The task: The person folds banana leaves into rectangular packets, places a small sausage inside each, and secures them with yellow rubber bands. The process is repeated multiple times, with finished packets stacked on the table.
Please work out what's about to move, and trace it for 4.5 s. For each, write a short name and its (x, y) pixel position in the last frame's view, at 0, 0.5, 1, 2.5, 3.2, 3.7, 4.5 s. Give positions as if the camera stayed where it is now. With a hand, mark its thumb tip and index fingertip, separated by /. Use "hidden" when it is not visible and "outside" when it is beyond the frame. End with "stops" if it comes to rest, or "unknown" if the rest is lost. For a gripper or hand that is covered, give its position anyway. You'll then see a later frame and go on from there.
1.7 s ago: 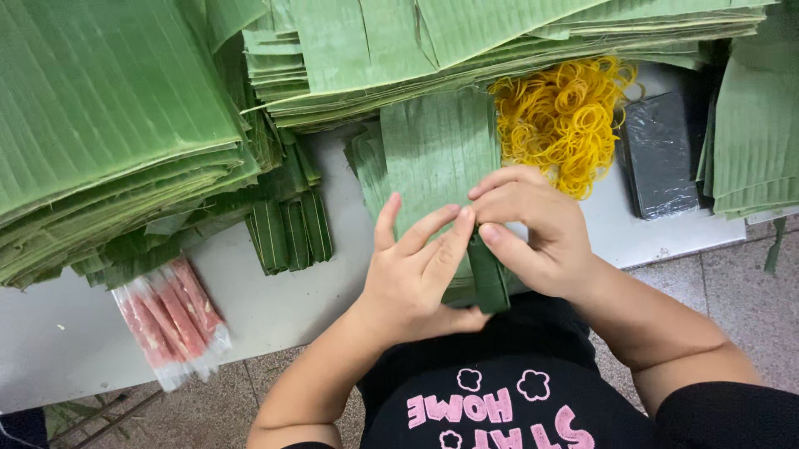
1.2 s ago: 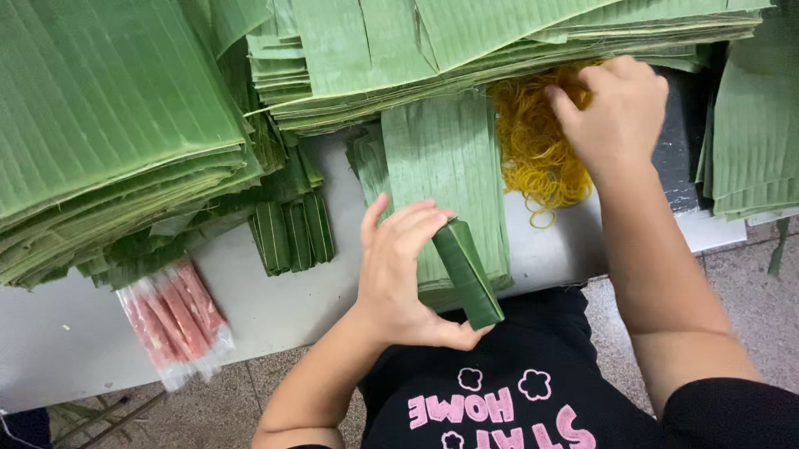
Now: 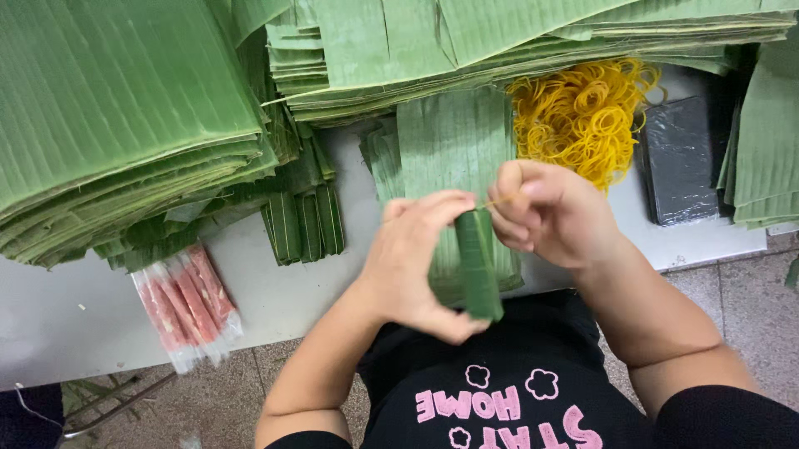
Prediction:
folded banana leaf packet: (478, 264) (432, 213) (399, 240) (309, 231) hidden hidden (316, 230)
yellow rubber band: (492, 202) (425, 225) (426, 255) hidden hidden hidden hidden
large banana leaf: (462, 31) (462, 31) (462, 31) (458, 30) (472, 68) (533, 41) hidden
banana leaf strip: (356, 41) (356, 41) (356, 41) (356, 41) (287, 119) (273, 127) outside
left hand: (480, 316)/(454, 202) (441, 279)/(418, 155) (458, 265)/(335, 190) (330, 271)/(305, 213) (311, 138)/(341, 108) (289, 140)/(322, 99) (79, 298)/(67, 259)
right hand: (515, 202)/(508, 211) (460, 285)/(465, 285) (565, 224)/(503, 214) (416, 110)/(407, 72) (424, 171)/(395, 166) (460, 110)/(428, 75) unknown

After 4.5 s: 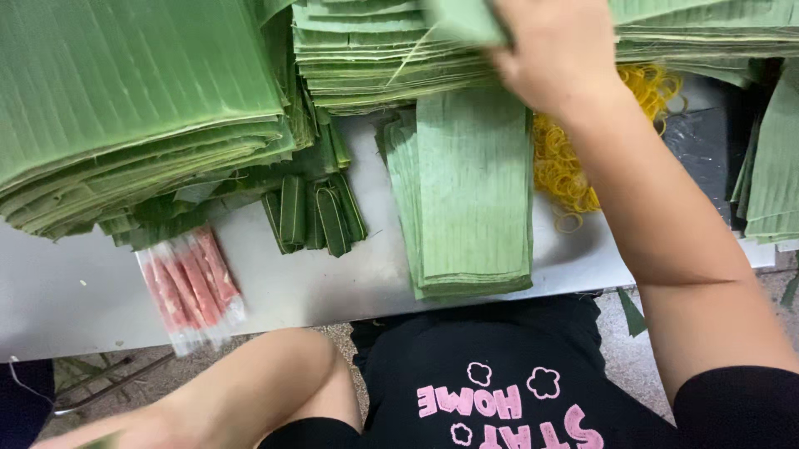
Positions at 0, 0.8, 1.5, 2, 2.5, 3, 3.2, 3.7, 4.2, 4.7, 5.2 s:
banana leaf strip: (100, 442) (480, 256) (511, 223) (490, 263) (509, 203) (467, 184) (468, 182) (463, 176) (463, 176) (480, 160) (483, 159)
plastic-wrapped pink sausage: (161, 296) (161, 296) (161, 296) (161, 296) (161, 296) (159, 288) (162, 292) (192, 290) (463, 210) (478, 189) hidden
left hand: (106, 268)/(97, 229) (453, 202)/(473, 191) (466, 207)/(489, 199) (486, 260)/(495, 241) (371, 261)/(365, 236) (166, 289)/(149, 302) (151, 285)/(145, 293) (210, 297)/(198, 287) (422, 206)/(439, 203) (473, 213)/(466, 188) (474, 175)/(467, 159)

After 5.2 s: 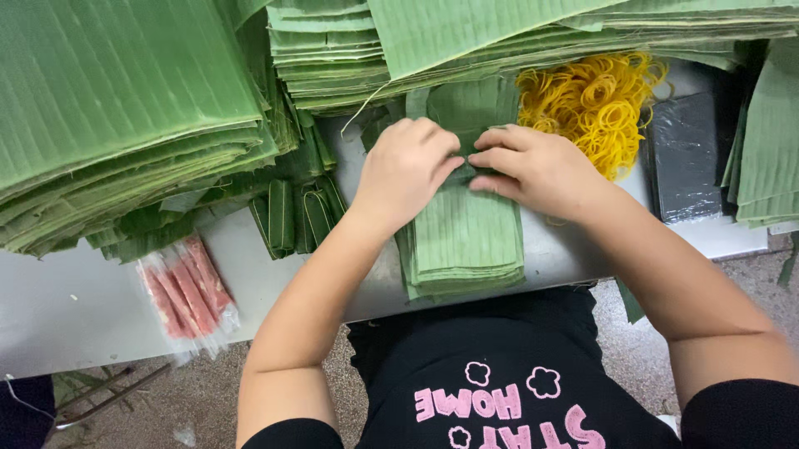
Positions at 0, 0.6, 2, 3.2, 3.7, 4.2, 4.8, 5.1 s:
banana leaf strip: (464, 156) (462, 155) (460, 186) hidden hidden hidden hidden hidden
banana leaf wrapper: (466, 218) (466, 218) (461, 207) (451, 141) (471, 176) (435, 205) (470, 228) (464, 220)
left hand: (463, 169)/(454, 153) (457, 197)/(454, 184) (461, 190)/(451, 181) (445, 158)/(434, 130) (472, 195)/(456, 150) (469, 204)/(450, 179) (464, 288)/(450, 165) (462, 263)/(466, 174)
right hand: (478, 182)/(478, 159) (475, 194)/(468, 171) (476, 223)/(475, 189) (466, 160)/(458, 129) (497, 177)/(492, 125) (477, 238)/(463, 199) (488, 277)/(473, 195) (475, 275)/(451, 215)

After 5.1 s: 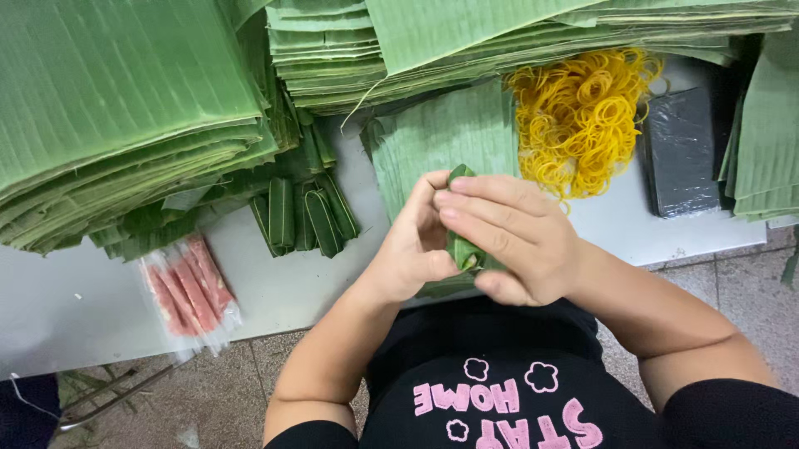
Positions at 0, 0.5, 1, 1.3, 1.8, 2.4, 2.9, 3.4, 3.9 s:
banana leaf wrapper: (464, 222) (469, 261) (492, 235) (499, 228) (477, 234) (457, 226) (416, 192) (336, 173) (459, 240)
yellow rubber band: hidden hidden hidden hidden hidden (478, 181) (430, 231) (415, 230) (483, 236)
left hand: (463, 265)/(467, 177) (452, 264)/(503, 228) (490, 281)/(482, 189) (486, 262)/(496, 196) (495, 274)/(456, 188) (460, 291)/(458, 167) (447, 258)/(405, 149) (373, 220)/(366, 133) (492, 276)/(427, 201)
right hand: (476, 276)/(452, 217) (467, 269)/(459, 248) (503, 210)/(490, 190) (509, 209)/(496, 200) (522, 132)/(521, 120) (503, 202)/(503, 195) (487, 294)/(475, 279) (492, 296)/(484, 286) (490, 248)/(448, 202)

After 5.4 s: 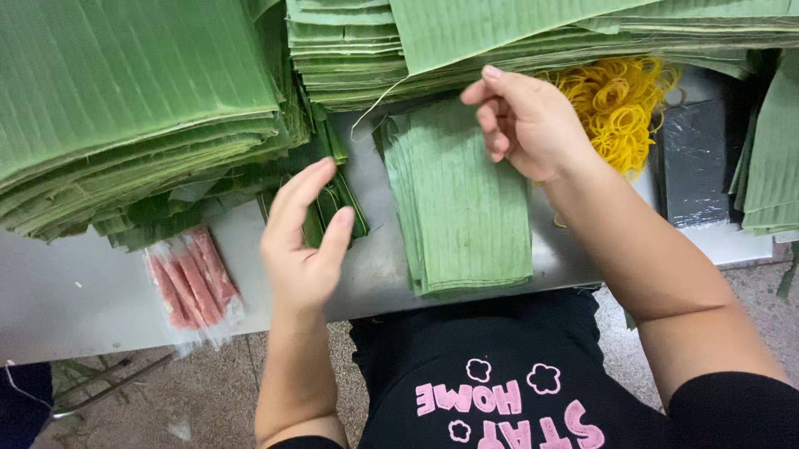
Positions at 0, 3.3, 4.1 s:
large banana leaf: (497, 26) (419, 36) (481, 95)
left hand: (350, 212)/(324, 165) (708, 27)/outside (423, 164)/(438, 151)
right hand: (494, 68)/(473, 93) (696, 337)/(715, 347) (580, 99)/(560, 128)

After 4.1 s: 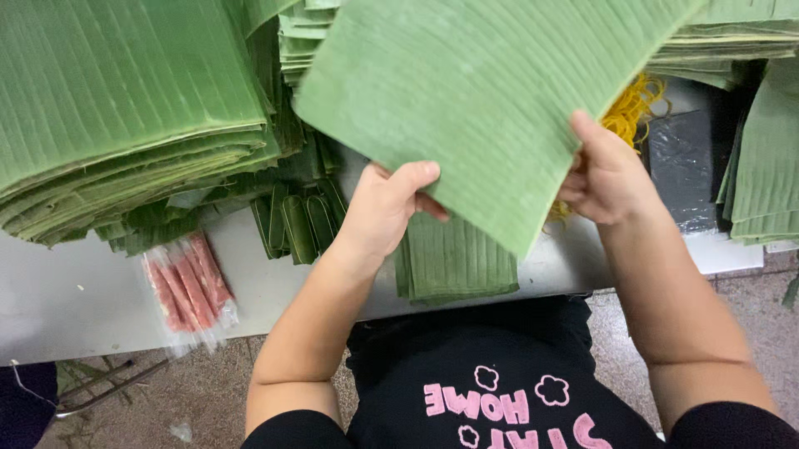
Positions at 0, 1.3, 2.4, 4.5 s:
large banana leaf: (481, 100) (473, 109) (460, 105) outside
left hand: (423, 168)/(438, 155) (382, 158)/(422, 131) (368, 165)/(412, 131) (386, 196)/(357, 146)
right hand: (579, 105)/(559, 133) (469, 250)/(461, 215) (492, 253)/(481, 237) unknown

